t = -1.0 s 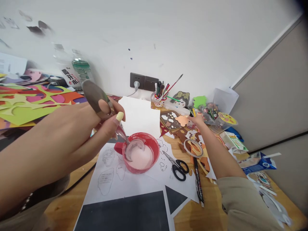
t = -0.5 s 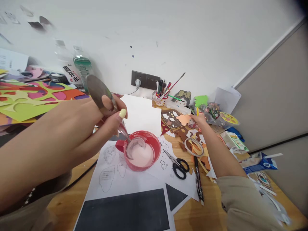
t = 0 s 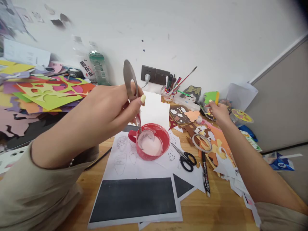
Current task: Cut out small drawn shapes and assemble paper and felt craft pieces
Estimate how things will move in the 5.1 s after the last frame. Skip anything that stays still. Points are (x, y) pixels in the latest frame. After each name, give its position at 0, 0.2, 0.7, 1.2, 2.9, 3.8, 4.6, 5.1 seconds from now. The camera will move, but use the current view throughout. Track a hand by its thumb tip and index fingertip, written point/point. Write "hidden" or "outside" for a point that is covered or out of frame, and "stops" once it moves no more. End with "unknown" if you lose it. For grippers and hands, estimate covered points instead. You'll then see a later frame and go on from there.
red cup with handle: (152, 142) (152, 142) (152, 142) (152, 142) (206, 129) (231, 138) stops
long metal ladle: (136, 110) (134, 107) (130, 113) (126, 112) (200, 89) (227, 118) (229, 114) (229, 114)
yellow craft knife: (217, 100) (217, 102) (230, 139) (237, 151) (234, 226) (242, 227) (202, 148) (192, 145)
left hand: (143, 98)/(133, 113) (138, 91)/(136, 102) (136, 104)/(124, 117) (118, 139)/(113, 142) (192, 114)/(191, 115) (224, 134)/(218, 132) (137, 169)/(137, 157) unknown
right hand: (209, 102)/(206, 106) (210, 104)/(205, 111) (220, 137)/(210, 142) (225, 147)/(214, 150) outside outside (199, 150)/(193, 146) (174, 150)/(171, 141)

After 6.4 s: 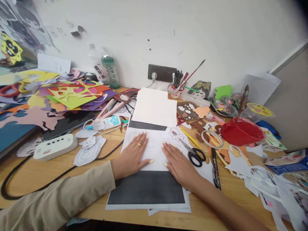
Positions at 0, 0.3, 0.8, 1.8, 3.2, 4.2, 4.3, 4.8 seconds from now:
black-handled scissors: (192, 153) (192, 153) (192, 153) (190, 149) (201, 154) (203, 143) (204, 138) (208, 137)
white paper sheet with small drawings: (182, 148) (182, 148) (182, 148) (186, 153) (162, 159) (160, 160) (161, 161) (166, 161)
paper piece with fluffy cartoon drawing: (174, 133) (174, 133) (174, 133) (175, 133) (139, 144) (136, 149) (137, 149) (139, 149)
left hand: (152, 160)/(150, 138) outside/(169, 196) (150, 197)/(162, 171) (175, 132)/(173, 136) (138, 156)/(138, 150) (146, 143)/(142, 145) (147, 143)/(144, 143) (150, 143)/(147, 143)
right hand: (168, 162)/(162, 148) (168, 162)/(162, 148) (169, 162)/(162, 148) (190, 151)/(191, 145) (202, 153)/(206, 153) (204, 148)/(208, 147) (204, 145)/(205, 143) (196, 139)/(196, 142)

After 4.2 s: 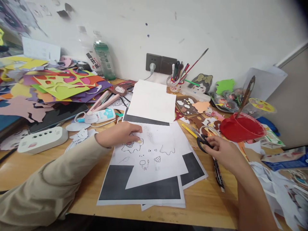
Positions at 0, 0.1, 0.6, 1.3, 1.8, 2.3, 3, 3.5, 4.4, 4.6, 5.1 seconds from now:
black-handled scissors: (201, 139) (202, 134) (207, 134) (168, 166) (166, 163) (168, 160) (169, 159) (170, 158) (172, 156) (173, 153) (172, 157)
white paper sheet with small drawings: (155, 156) (155, 157) (161, 156) (165, 117) (174, 126) (171, 126) (177, 131) (180, 134) (174, 135) (171, 133) (163, 142)
paper piece with fluffy cartoon drawing: (131, 144) (131, 144) (133, 145) (138, 133) (144, 143) (146, 145) (149, 151) (151, 155) (153, 161) (152, 162) (101, 146)
left hand: (141, 138)/(137, 140) (141, 138)/(138, 138) (144, 138)/(141, 138) (140, 120)/(130, 125) (146, 132)/(136, 135) (148, 134)/(140, 137) (151, 138)/(143, 142) (154, 142)/(145, 146) (155, 148)/(146, 151) (156, 148)/(146, 152) (97, 133)/(93, 139)
right hand: (202, 145)/(206, 143) (202, 141)/(203, 139) (194, 135)/(193, 138) (172, 178)/(168, 183) (164, 169)/(167, 179) (164, 164)/(172, 179) (167, 162)/(172, 177) (167, 161)/(172, 175) (170, 157)/(175, 175) (170, 155)/(176, 171) (173, 161)/(173, 177)

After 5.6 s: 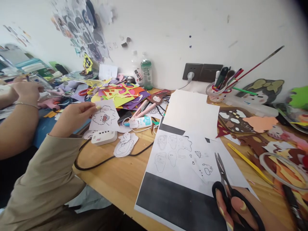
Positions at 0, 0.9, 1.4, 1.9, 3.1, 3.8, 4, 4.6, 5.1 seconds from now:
black-handled scissors: (238, 190) (260, 184) (260, 184) (255, 182) (258, 184) (270, 181) (268, 179) (262, 181) (248, 180)
white paper sheet with small drawings: (203, 164) (203, 164) (203, 164) (203, 164) (206, 158) (204, 181) (205, 185) (200, 174) (199, 170)
paper piece with fluffy cartoon drawing: (104, 117) (124, 127) hidden hidden (148, 122) stops
left hand: (100, 111)/(99, 111) (167, 150)/(170, 140) unknown

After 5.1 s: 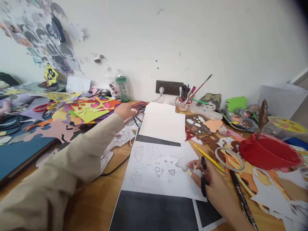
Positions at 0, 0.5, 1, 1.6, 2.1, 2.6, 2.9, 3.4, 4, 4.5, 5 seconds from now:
black-handled scissors: (204, 172) (204, 170) (214, 171) (196, 171) (208, 176) (199, 172) stops
white paper sheet with small drawings: (171, 173) (171, 173) (166, 164) stops
brown felt Hello Kitty piece: (134, 111) (141, 122) (156, 144) (171, 176) (176, 181) (173, 182) (173, 185) (171, 187) (171, 177) stops
right hand: (191, 172)/(194, 166) (194, 170)/(195, 162) (196, 173)/(193, 179) (179, 175)/(182, 178) (188, 183)/(186, 179) (182, 178)/(183, 179) (182, 176)/(184, 182) (181, 177)/(176, 169) (183, 172)/(185, 177) (184, 171)/(185, 175) (181, 176)/(183, 182)

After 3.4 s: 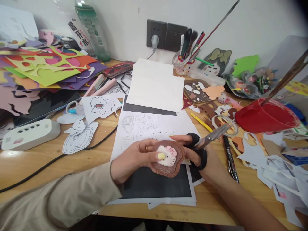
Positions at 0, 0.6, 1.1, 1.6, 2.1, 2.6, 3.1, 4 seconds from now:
black-handled scissors: (202, 144) (202, 140) (202, 140) (200, 141) (199, 141) (199, 144) (199, 143) (176, 165)
brown felt Hello Kitty piece: (167, 158) (167, 147) (169, 146) (167, 148) (169, 168) (160, 156) (157, 152) (151, 148)
left hand: (165, 154)/(166, 149) (157, 141)/(160, 132) (159, 149)/(157, 133) (160, 148)/(160, 146) (170, 169)/(167, 174) (159, 146)/(165, 149) (157, 149)/(160, 143) (152, 146)/(155, 139)
right hand: (180, 148)/(173, 139) (182, 142)/(183, 147) (183, 141)/(183, 145) (179, 146)/(181, 151) (179, 149)/(177, 152) (178, 147)/(178, 153) (190, 144)/(180, 159) (180, 176)/(175, 189)

